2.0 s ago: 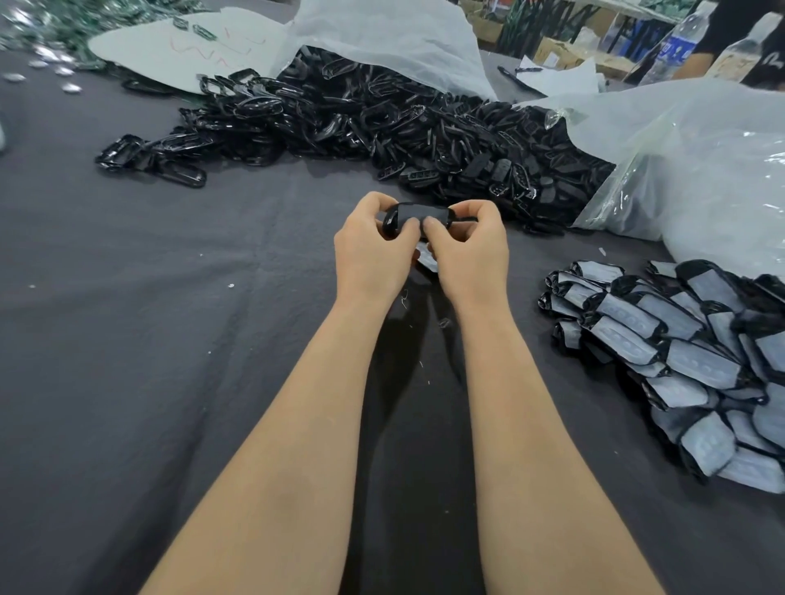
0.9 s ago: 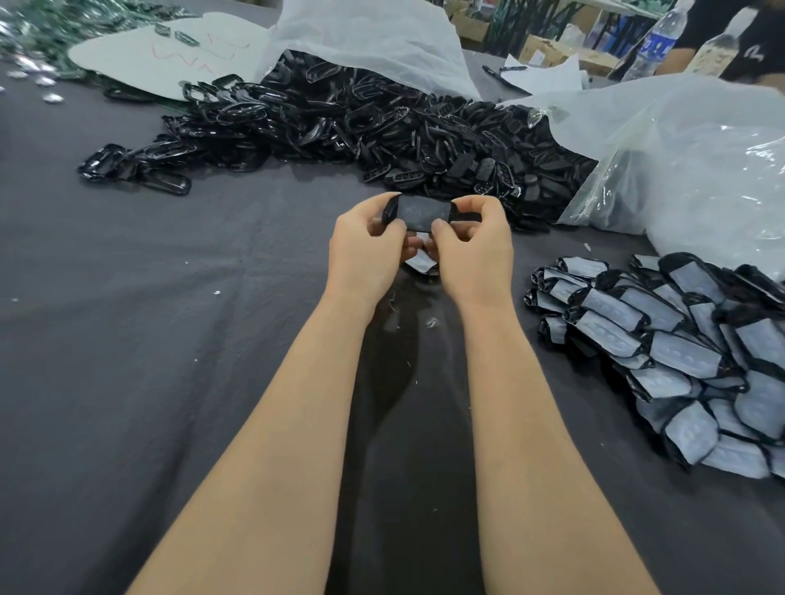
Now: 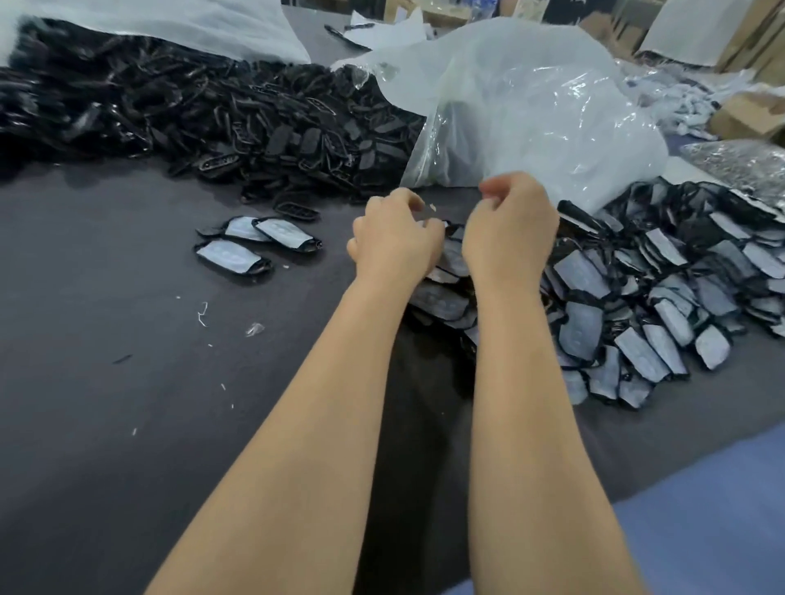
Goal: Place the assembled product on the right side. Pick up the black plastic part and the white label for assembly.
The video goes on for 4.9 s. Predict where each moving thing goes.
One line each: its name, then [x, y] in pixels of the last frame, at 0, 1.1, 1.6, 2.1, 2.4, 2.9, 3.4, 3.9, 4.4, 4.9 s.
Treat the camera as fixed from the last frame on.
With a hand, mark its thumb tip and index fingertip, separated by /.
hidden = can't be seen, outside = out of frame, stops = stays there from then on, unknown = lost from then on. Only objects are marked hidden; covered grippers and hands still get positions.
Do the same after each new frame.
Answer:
black oval plastic frame: hidden hidden hidden hidden hidden hidden hidden [108, 105] [81, 229] [136, 202]
translucent white label: hidden hidden hidden hidden [313, 148] [141, 239] [112, 256] [112, 256] hidden hidden
translucent white label: hidden hidden hidden hidden [304, 146] [114, 238] [79, 250] [79, 250] hidden hidden
left hand: [427, 220]/[423, 203] [402, 213]/[404, 214] unknown
right hand: [499, 201]/[486, 180] [453, 211]/[455, 218] [431, 231]/[446, 216] [421, 201]/[420, 195] [331, 142]/[332, 141] [157, 175]/[157, 187] [56, 139]/[68, 119] [129, 122]/[126, 101] [212, 204]/[187, 187] [308, 207]/[317, 200]

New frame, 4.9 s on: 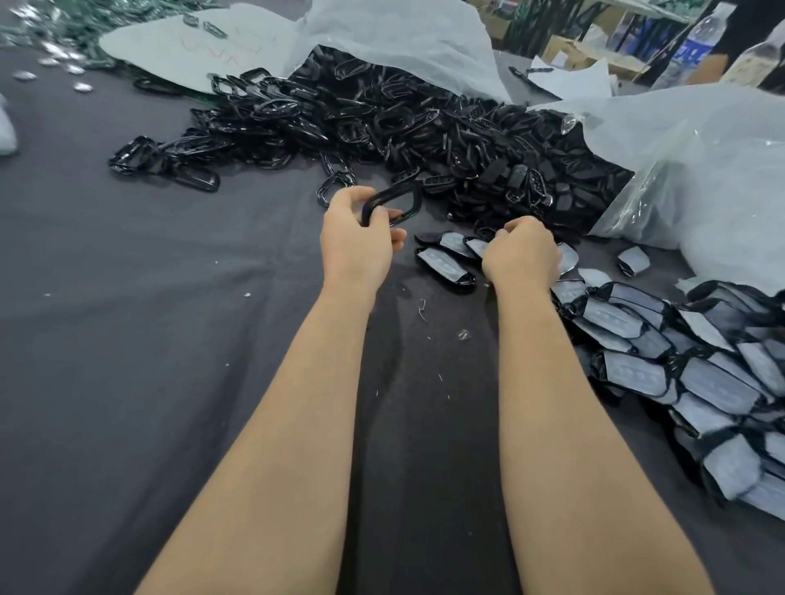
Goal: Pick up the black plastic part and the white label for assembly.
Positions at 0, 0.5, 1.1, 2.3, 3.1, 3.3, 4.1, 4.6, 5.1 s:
black oval plastic frame: [391, 204] [421, 205] [428, 211] [430, 204] [421, 219] [417, 217] [417, 212] stops
black plastic button insert: hidden [436, 195] [430, 211] [431, 205] [426, 220] [423, 219] [417, 213] [428, 209] [424, 210]
left hand: [374, 210]/[374, 191] [388, 212]/[401, 191] [408, 213]/[412, 191] [407, 205]/[414, 187] [403, 211]/[407, 205] [398, 214]/[400, 207] [387, 197]/[399, 203] [382, 207]/[391, 193] [405, 205]/[401, 192]
right hand: [506, 234]/[509, 228] [452, 203]/[449, 188] [445, 210]/[458, 204] [444, 204]/[451, 205] [442, 218]/[441, 214] [457, 221]/[439, 214] [425, 221]/[406, 200] [448, 206]/[452, 194] [438, 209]/[437, 204]

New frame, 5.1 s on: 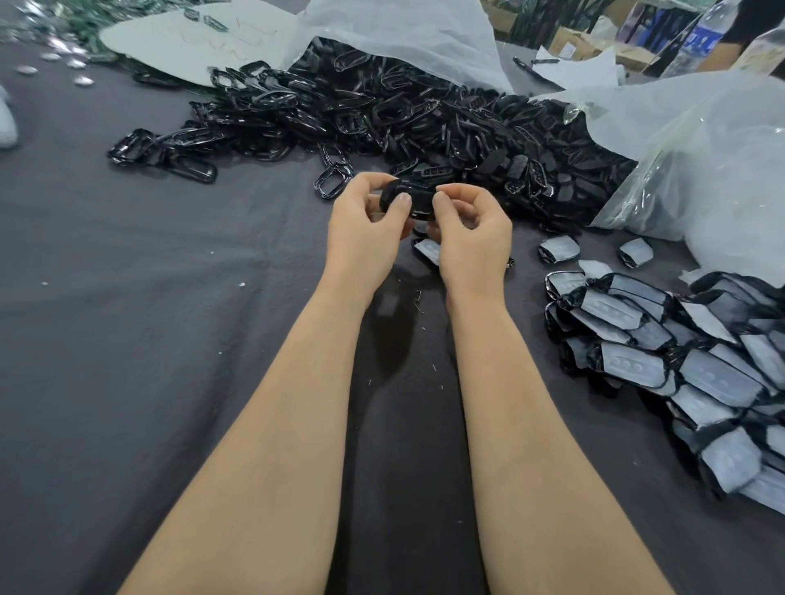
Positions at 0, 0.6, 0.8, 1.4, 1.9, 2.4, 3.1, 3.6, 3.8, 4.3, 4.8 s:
black oval plastic frame: [413, 200] [414, 208] [404, 204] [312, 179] [337, 182] [359, 188] [407, 199] [398, 203] [399, 205] [395, 206] [398, 211]
black plastic button insert: [420, 201] [418, 209] [409, 205] [319, 178] [346, 183] [362, 185] hidden hidden hidden hidden hidden
translucent white label: hidden hidden hidden [360, 226] [377, 222] [385, 199] [413, 199] [402, 201] [403, 202] [400, 203] [401, 210]
left hand: [400, 196]/[397, 183] [394, 197]/[400, 191] [386, 193]/[391, 188] [289, 183]/[292, 180] [316, 183]/[314, 175] [341, 187]/[345, 178] [380, 197]/[396, 187] [386, 201]/[383, 191] [385, 202]/[382, 193] [391, 201]/[386, 192] [394, 205]/[395, 203]
right hand: [434, 200]/[432, 195] [435, 206]/[443, 198] [426, 206]/[433, 195] [379, 233]/[383, 209] [395, 215]/[390, 210] [403, 195]/[403, 188] [431, 194]/[447, 189] [414, 196]/[414, 197] [416, 198]/[409, 204] [413, 201]/[410, 202] [415, 202]/[417, 212]

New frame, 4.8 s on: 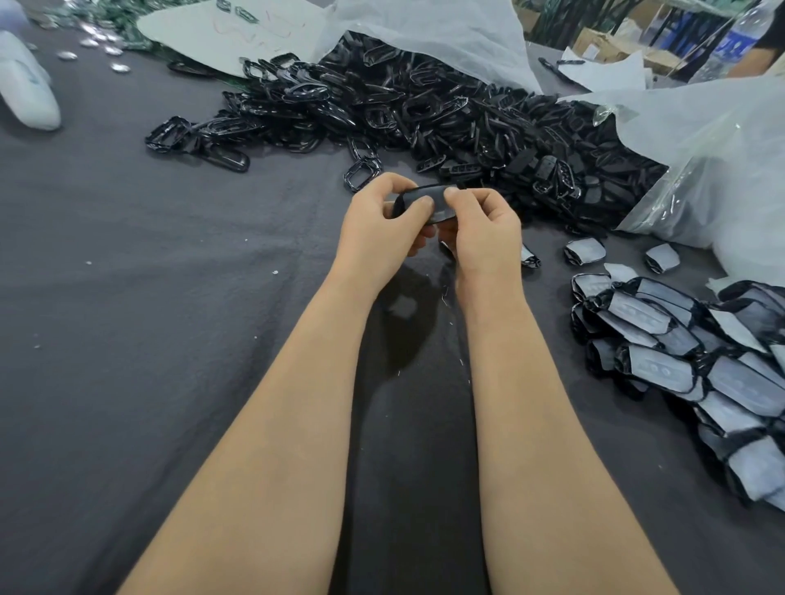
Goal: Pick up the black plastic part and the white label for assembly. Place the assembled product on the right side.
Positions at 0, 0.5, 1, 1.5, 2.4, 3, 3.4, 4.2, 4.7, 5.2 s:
black oval plastic frame: [428, 204] [430, 209] [428, 199] [424, 198] [505, 249] [513, 268] stops
translucent white label: [432, 202] [440, 209] [431, 198] [427, 195] [504, 247] [513, 268] stops
black oval plastic frame: [362, 174] [362, 174] [362, 174] [362, 174] [362, 174] [362, 174] [362, 174] [362, 147] [388, 179] [403, 180]
black plastic button insert: hidden hidden hidden hidden hidden hidden hidden [448, 163] [445, 178] [454, 184]
left hand: [425, 197]/[426, 195] [424, 196]/[434, 199] [419, 202]/[414, 181] [410, 207]/[413, 179] [478, 231]/[474, 211] [348, 179]/[350, 170] [366, 196]/[362, 184] [357, 155]/[349, 145] [365, 175]/[364, 167] [386, 178]/[382, 175]
right hand: [445, 195]/[447, 205] [450, 198]/[443, 205] [445, 194]/[447, 197] [429, 208]/[440, 201] [531, 247]/[541, 228] [403, 209]/[406, 191] [422, 194]/[420, 177] [450, 160]/[453, 148] [451, 172]/[453, 160] [455, 175]/[454, 177]

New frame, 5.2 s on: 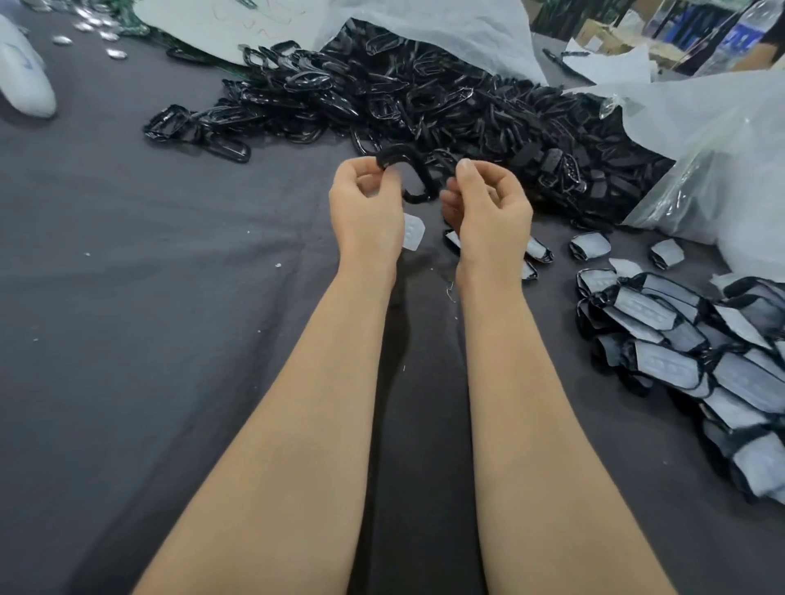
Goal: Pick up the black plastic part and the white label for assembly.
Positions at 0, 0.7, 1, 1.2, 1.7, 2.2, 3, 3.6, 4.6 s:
translucent white label: [412, 232] [412, 232] [412, 232] [412, 232] [412, 232] [412, 232] [412, 232] [407, 203] [391, 164]
black oval plastic frame: [408, 172] [431, 176] [431, 174] [434, 175] [433, 185] [425, 183] [396, 179] [373, 170] [363, 165]
black plastic button insert: [460, 175] [436, 180] [436, 180] [438, 177] [437, 187] [429, 185] [401, 180] [380, 170] hidden
left hand: [391, 169]/[387, 166] [411, 173]/[415, 175] [415, 176]/[415, 175] [413, 173]/[413, 174] [414, 180]/[418, 180] [395, 179]/[408, 180] [376, 179]/[378, 168] [355, 172]/[355, 164] [356, 172]/[359, 157]
right hand: [461, 166]/[460, 169] [452, 181]/[458, 174] [448, 179]/[455, 171] [450, 177]/[466, 173] [450, 188]/[460, 181] [444, 192]/[450, 176] [423, 185]/[423, 174] [409, 192]/[406, 194] [407, 163]/[409, 164]

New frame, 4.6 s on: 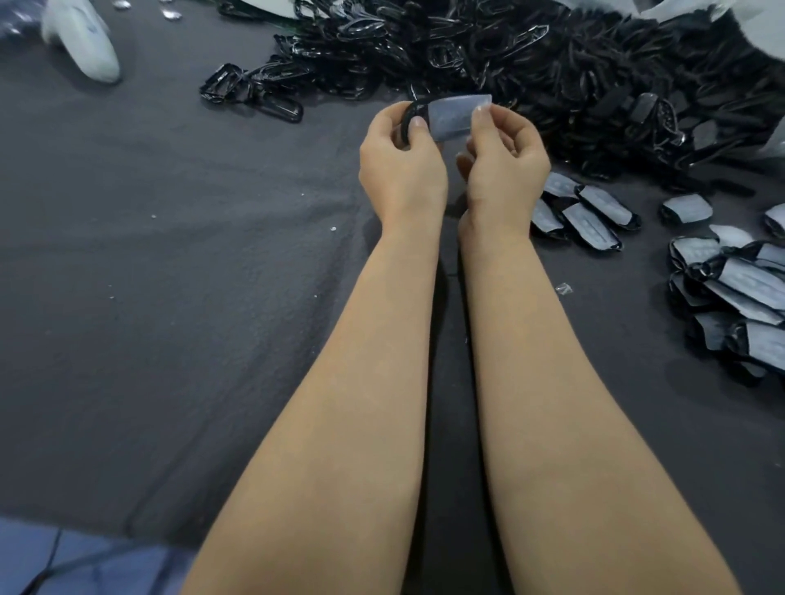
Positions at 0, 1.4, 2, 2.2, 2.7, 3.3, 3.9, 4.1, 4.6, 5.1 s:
translucent white label: [459, 114] [462, 122] [450, 125] [460, 124] [516, 130] [483, 115] [513, 125] [509, 128] [497, 135] [495, 137]
black oval plastic frame: [423, 119] [437, 126] [429, 124] [437, 125] [497, 131] [471, 118] [504, 128] [503, 131] [493, 136] [491, 137]
left hand: [415, 127]/[419, 111] [437, 134]/[439, 122] [421, 133]/[444, 129] [442, 122]/[447, 123] [489, 137]/[498, 118] [451, 120]/[460, 106] [476, 131]/[480, 119] [476, 134]/[479, 124] [469, 138]/[469, 131] [468, 139]/[467, 127]
right hand: [473, 115]/[476, 116] [479, 126]/[485, 124] [470, 126]/[490, 125] [472, 127]/[495, 124] [540, 112]/[553, 123] [501, 129]/[509, 97] [518, 126]/[525, 120] [516, 127]/[523, 123] [507, 124]/[512, 129] [511, 129]/[521, 124]

